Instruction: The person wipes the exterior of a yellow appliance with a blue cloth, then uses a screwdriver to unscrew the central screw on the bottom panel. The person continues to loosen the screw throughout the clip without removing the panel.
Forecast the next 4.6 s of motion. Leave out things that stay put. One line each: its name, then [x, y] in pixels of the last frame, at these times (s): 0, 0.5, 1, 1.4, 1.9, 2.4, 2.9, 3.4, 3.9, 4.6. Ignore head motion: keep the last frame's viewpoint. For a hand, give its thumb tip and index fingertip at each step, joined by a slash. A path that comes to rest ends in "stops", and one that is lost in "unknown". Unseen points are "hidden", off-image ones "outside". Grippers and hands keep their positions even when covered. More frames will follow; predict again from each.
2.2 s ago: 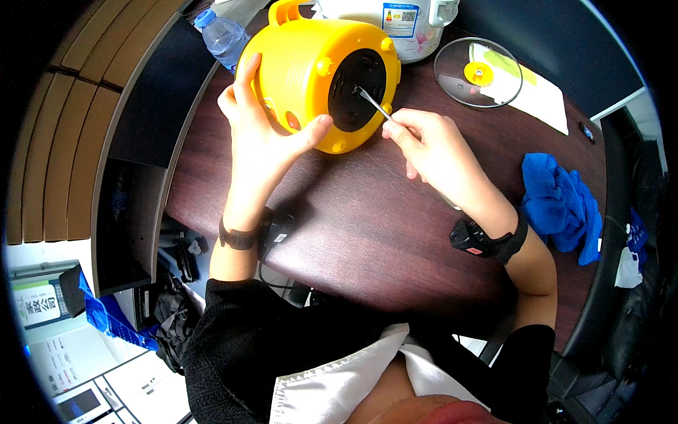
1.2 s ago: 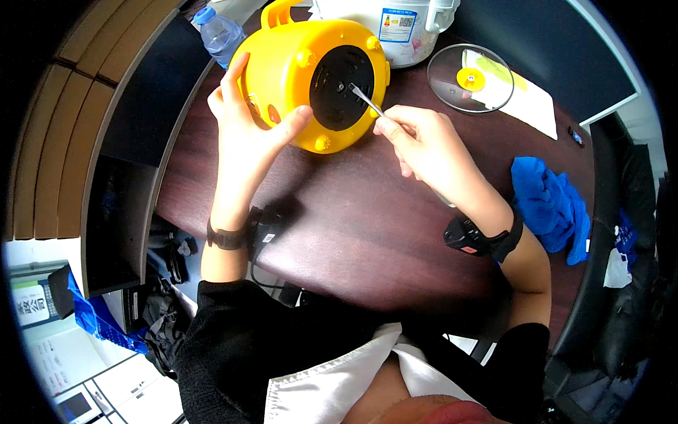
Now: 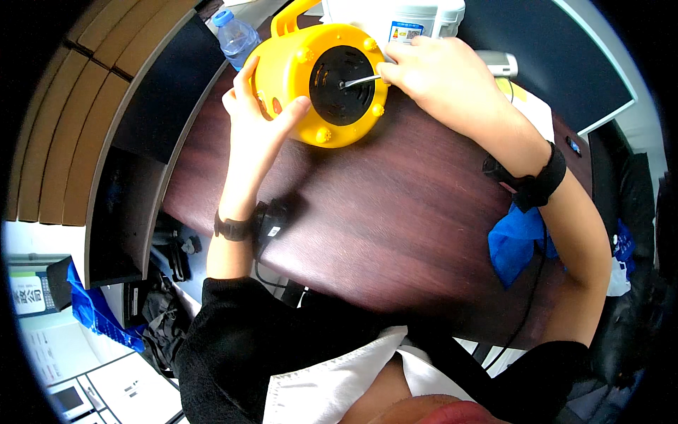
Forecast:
gray-handled screwdriver: [429, 69] [405, 133] [410, 130] [419, 84] [412, 131] [423, 122] [446, 89] [409, 144] [406, 145] [420, 104]
left hand: [308, 103]/[254, 59] [310, 103]/[255, 60] [315, 105]/[255, 61] [316, 108]/[258, 60] [321, 111]/[255, 61] unknown
right hand: [396, 77]/[398, 72] [376, 114]/[372, 125] [382, 112]/[386, 115] [395, 84]/[394, 77] [382, 116]/[387, 118] [393, 108]/[397, 110] [406, 94]/[406, 93] [384, 119]/[379, 133] [379, 122]/[374, 135] [393, 92]/[393, 95]

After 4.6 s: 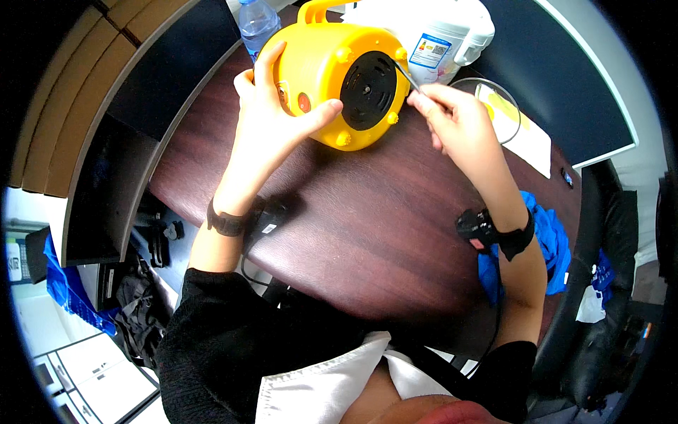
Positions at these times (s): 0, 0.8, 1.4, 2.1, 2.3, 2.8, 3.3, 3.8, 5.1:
gray-handled screwdriver: [436, 120] [425, 142] [416, 152] [424, 144] [441, 123] [416, 144] [414, 151] [443, 105] [417, 153]
right hand: [413, 103]/[411, 106] [402, 121]/[399, 116] [393, 127]/[384, 135] [398, 126]/[397, 125] [415, 111]/[411, 102] [394, 117]/[386, 124] [391, 125]/[388, 129] [417, 94]/[414, 87] [393, 130]/[390, 132]

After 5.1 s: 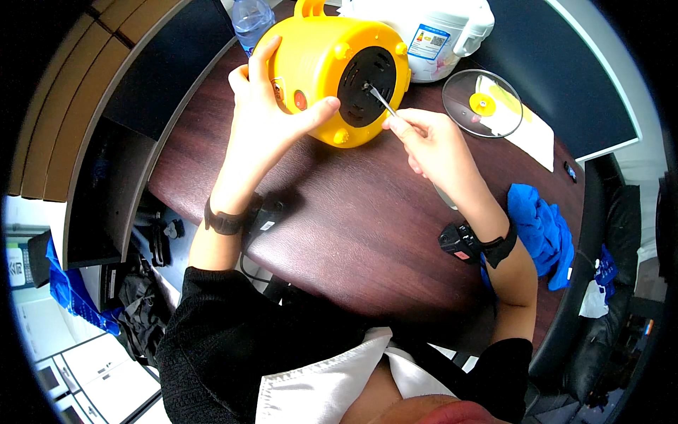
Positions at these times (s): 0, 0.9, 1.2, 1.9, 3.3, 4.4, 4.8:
gray-handled screwdriver: [416, 146] [418, 144] [416, 146] [451, 102] [449, 102] [412, 158] [439, 159]
right hand: [391, 124]/[388, 126] [391, 121]/[386, 124] [390, 122]/[385, 127] [422, 97]/[417, 87] [419, 97]/[413, 86] [391, 128]/[375, 140] [406, 131]/[395, 152]

